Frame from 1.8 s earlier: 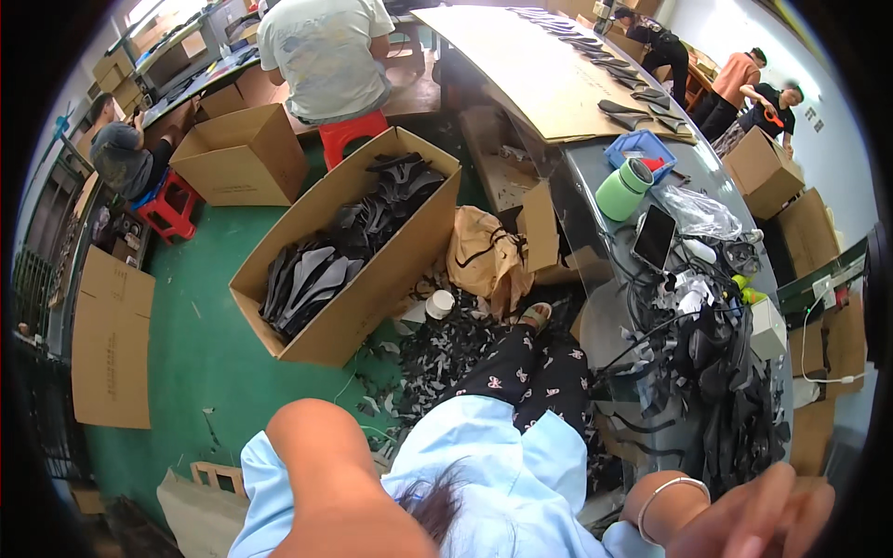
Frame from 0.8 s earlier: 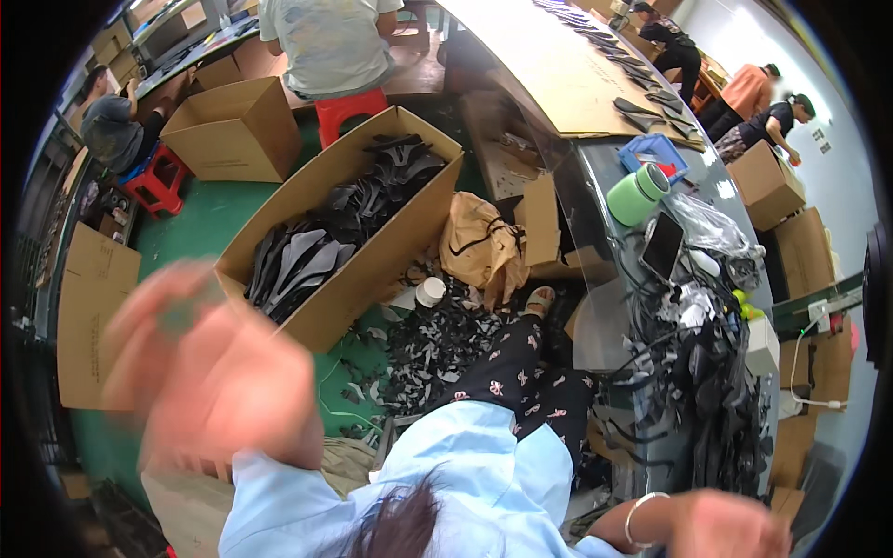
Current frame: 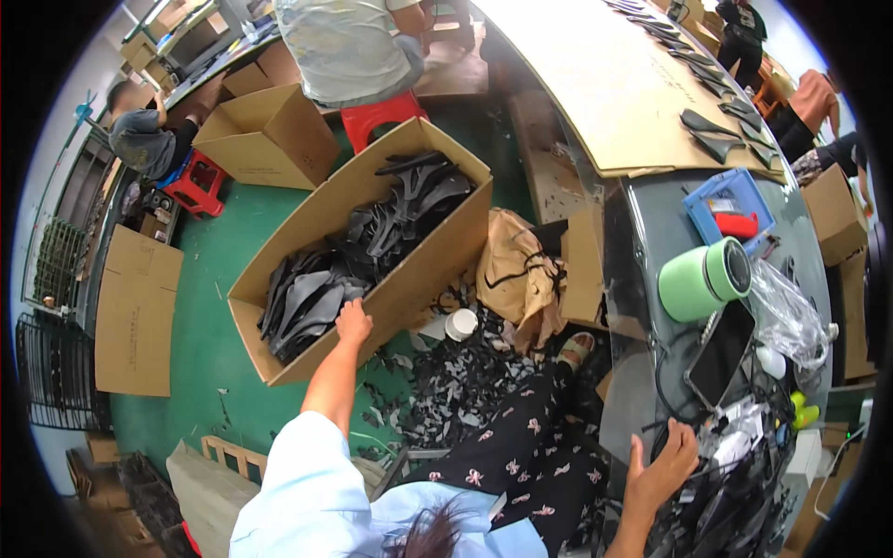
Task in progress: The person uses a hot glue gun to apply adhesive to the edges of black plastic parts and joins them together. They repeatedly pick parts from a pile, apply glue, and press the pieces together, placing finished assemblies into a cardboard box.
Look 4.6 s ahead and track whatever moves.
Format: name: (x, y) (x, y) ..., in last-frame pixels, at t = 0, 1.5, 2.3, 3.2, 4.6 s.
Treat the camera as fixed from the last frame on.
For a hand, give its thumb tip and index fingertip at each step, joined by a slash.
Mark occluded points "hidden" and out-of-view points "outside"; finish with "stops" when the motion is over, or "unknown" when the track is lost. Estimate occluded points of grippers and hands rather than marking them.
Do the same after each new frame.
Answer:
long cardboard box of black parts: (363, 251) (353, 348) (352, 342) (439, 415) (439, 415)
left hand: (368, 318)/(358, 299) (381, 437)/(377, 435) (364, 436)/(355, 420) (503, 476)/(505, 474) unknown
right hand: (641, 439)/(676, 421) (632, 432)/(667, 411) outside outside (747, 537)/(746, 544)

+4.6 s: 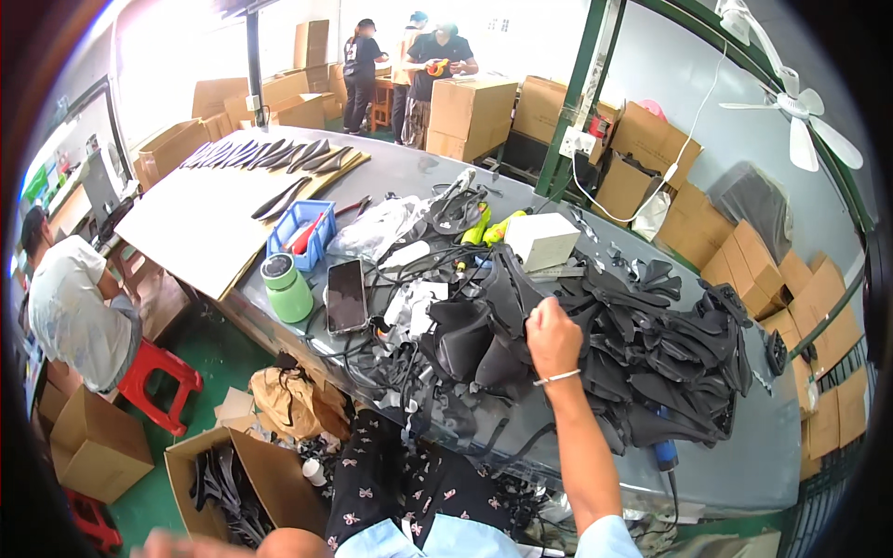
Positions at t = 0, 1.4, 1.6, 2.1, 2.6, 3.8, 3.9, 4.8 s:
black forked saddle-shaped piece: hidden (514, 299) (508, 304) (517, 311) (496, 261) (538, 288) (517, 289) (496, 300)
black forked saddle-shaped piece: (511, 293) (559, 311) (569, 307) (634, 292) hidden hidden hidden hidden
black forked saddle-shaped piece: hidden hidden hidden hidden (631, 285) (655, 285) (679, 297) (622, 303)
right hand: (531, 310)/(542, 311) (560, 349)/(562, 332) (600, 318)/(611, 302) (674, 329)/(672, 333) (619, 307)/(620, 287) (667, 279)/(659, 285) (706, 277)/(703, 278) (550, 350)/(551, 326)

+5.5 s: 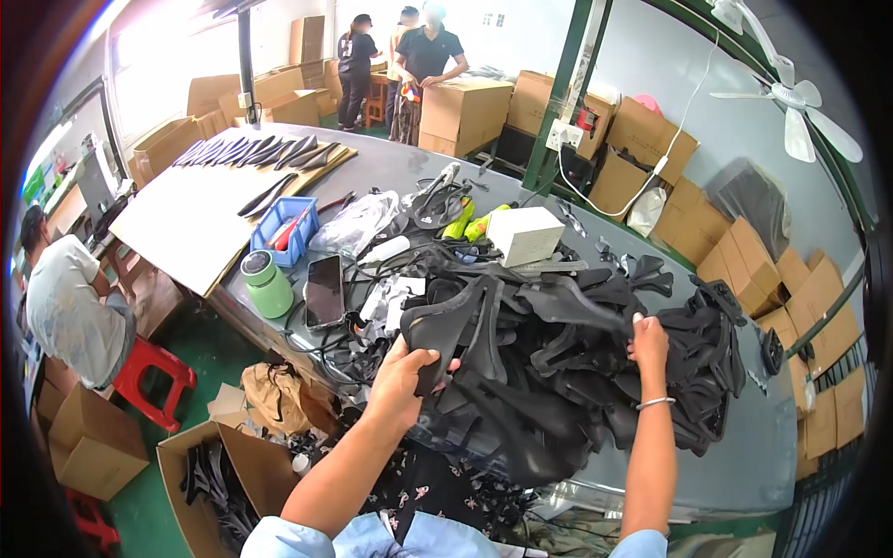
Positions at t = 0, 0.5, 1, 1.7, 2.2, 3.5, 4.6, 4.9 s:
blue corded tool with red button: (650, 454) (650, 454) (650, 454) (650, 454) (650, 454) (634, 480) (452, 410) (425, 436)
black forked saddle-shaped piece: (628, 425) (628, 425) (628, 425) (628, 425) (645, 429) (458, 449) (370, 490) (317, 462)
black forked saddle-shaped piece: (458, 324) (461, 324) (471, 325) (490, 259) (479, 293) stops
black forked saddle-shaped piece: (527, 425) (496, 411) (495, 415) (615, 349) (597, 347) stops
left hand: (434, 355)/(434, 333) (444, 345)/(451, 339) (461, 373)/(457, 362) (468, 298)/(483, 315) (543, 462)/(548, 436) (436, 502)/(446, 479) (314, 480)/(361, 476) (294, 474)/(325, 453)
right hand: (640, 317)/(641, 323) (521, 398)/(521, 373) (524, 386)/(523, 368) (655, 305)/(666, 300) (680, 439)/(688, 442) (618, 497)/(630, 484) (439, 463)/(452, 440) (410, 489)/(433, 458)

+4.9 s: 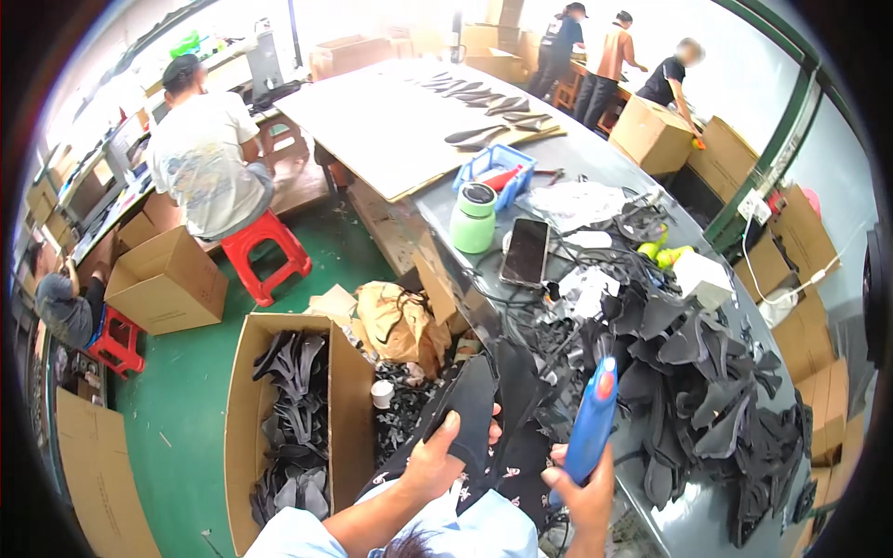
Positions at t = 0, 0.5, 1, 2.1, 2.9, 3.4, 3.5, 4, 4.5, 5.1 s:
blue corded tool with red button: (589, 425) (483, 456) (479, 457) (579, 389) (485, 466) (500, 465) (501, 466) (511, 466) (503, 468) (503, 472)
black forked saddle-shaped piece: (481, 412) (462, 372) (469, 387) (448, 444) (381, 429) (363, 401) (364, 393) (376, 405) (363, 413) (403, 339)
left hand: (454, 415)/(486, 404) (394, 432)/(464, 384) (402, 449)/(466, 398) (481, 433)/(512, 414) (400, 421)/(425, 370) (419, 395)/(442, 366) (424, 393)/(439, 368) (450, 408)/(457, 370) (452, 408)/(457, 376) (465, 420)/(485, 400)
right hand: (548, 468)/(576, 448) (466, 508)/(502, 473) (463, 513)/(499, 473) (527, 446)/(564, 418) (464, 519)/(508, 480) (485, 510)/(524, 477) (489, 509)/(527, 478) (498, 509)/(534, 476) (487, 522)/(525, 480) (501, 517)/(530, 482)

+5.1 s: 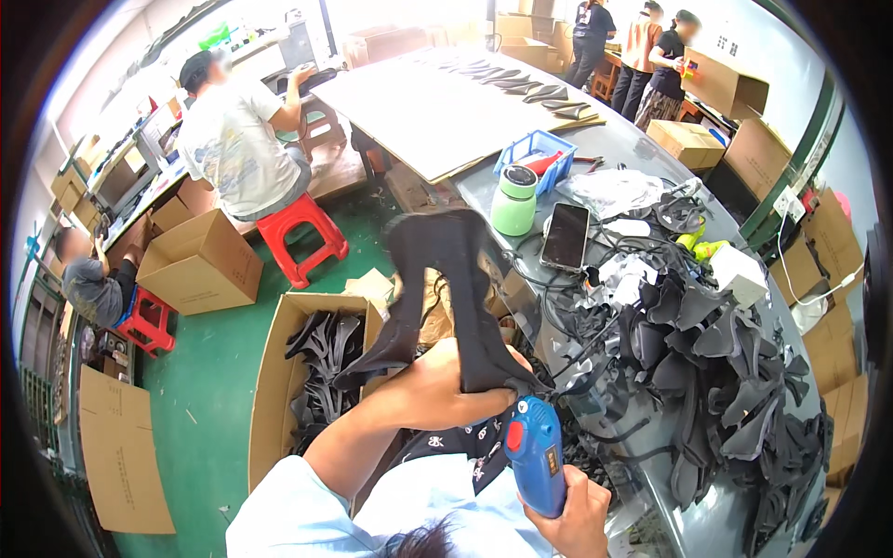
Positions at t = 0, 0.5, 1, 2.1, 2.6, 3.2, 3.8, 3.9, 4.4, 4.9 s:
blue corded tool with red button: (536, 453) (548, 485) (568, 498) (555, 488) (574, 483) (553, 482) (558, 467) (557, 464) (564, 468) (565, 464)
black forked saddle-shaped piece: (446, 307) (486, 386) (481, 423) (439, 453) (425, 374) (430, 355) (494, 360) (500, 373) (508, 405) (500, 414)
left hand: (503, 395)/(525, 376) (543, 439)/(563, 413) (520, 477)/(529, 457) (527, 432)/(537, 398) (527, 433)/(543, 411) (531, 443)/(550, 418) (542, 394)/(557, 341) (521, 356)/(524, 306) (537, 395)/(531, 350) (539, 414)/(548, 372)
right hand: (528, 501)/(561, 466) (512, 549)/(557, 503) outside/(577, 518) (525, 543)/(573, 506) (557, 532)/(591, 499) (548, 530)/(581, 499) (541, 519)/(576, 485) (542, 516)/(576, 481) (541, 523)/(577, 484) (544, 516)/(582, 482)

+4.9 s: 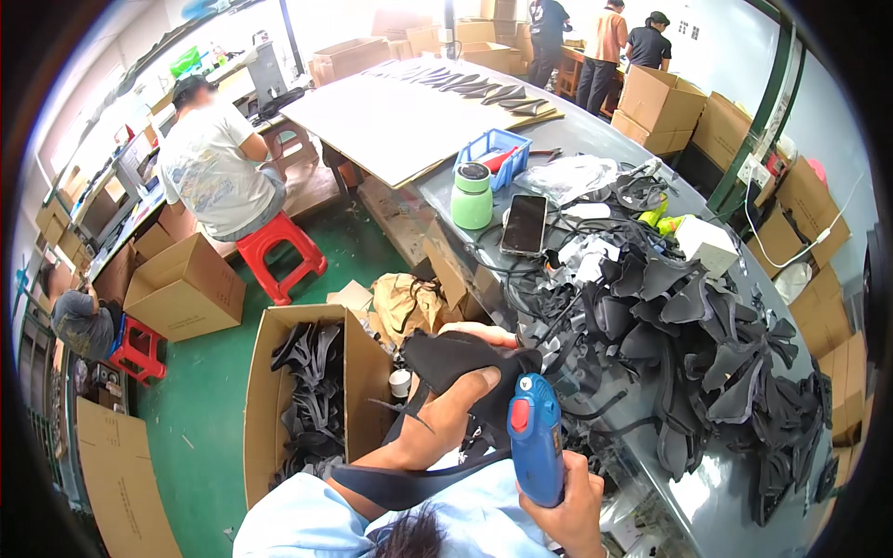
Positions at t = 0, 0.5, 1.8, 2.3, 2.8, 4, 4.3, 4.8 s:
blue corded tool with red button: (536, 438) (535, 446) (571, 417) (576, 411) (535, 435) (551, 431) (599, 450) (608, 442)
black forked saddle-shaped piece: (453, 384) (486, 379) (488, 336) (477, 333) (434, 331) hidden hidden hidden
left hand: (492, 380)/(496, 340) (512, 401)/(525, 372) (511, 364)/(519, 335) (536, 369)/(540, 346) (485, 375)/(488, 351) (439, 390)/(442, 392) (616, 311)/(611, 314) (647, 281)/(633, 281)
right hand: (522, 492)/(555, 454) (531, 496)/(560, 460) (544, 462)/(585, 432) (559, 463)/(594, 422) (537, 478)/(561, 446) (527, 477)/(563, 454) (563, 482)/(602, 467) (571, 474)/(603, 461)

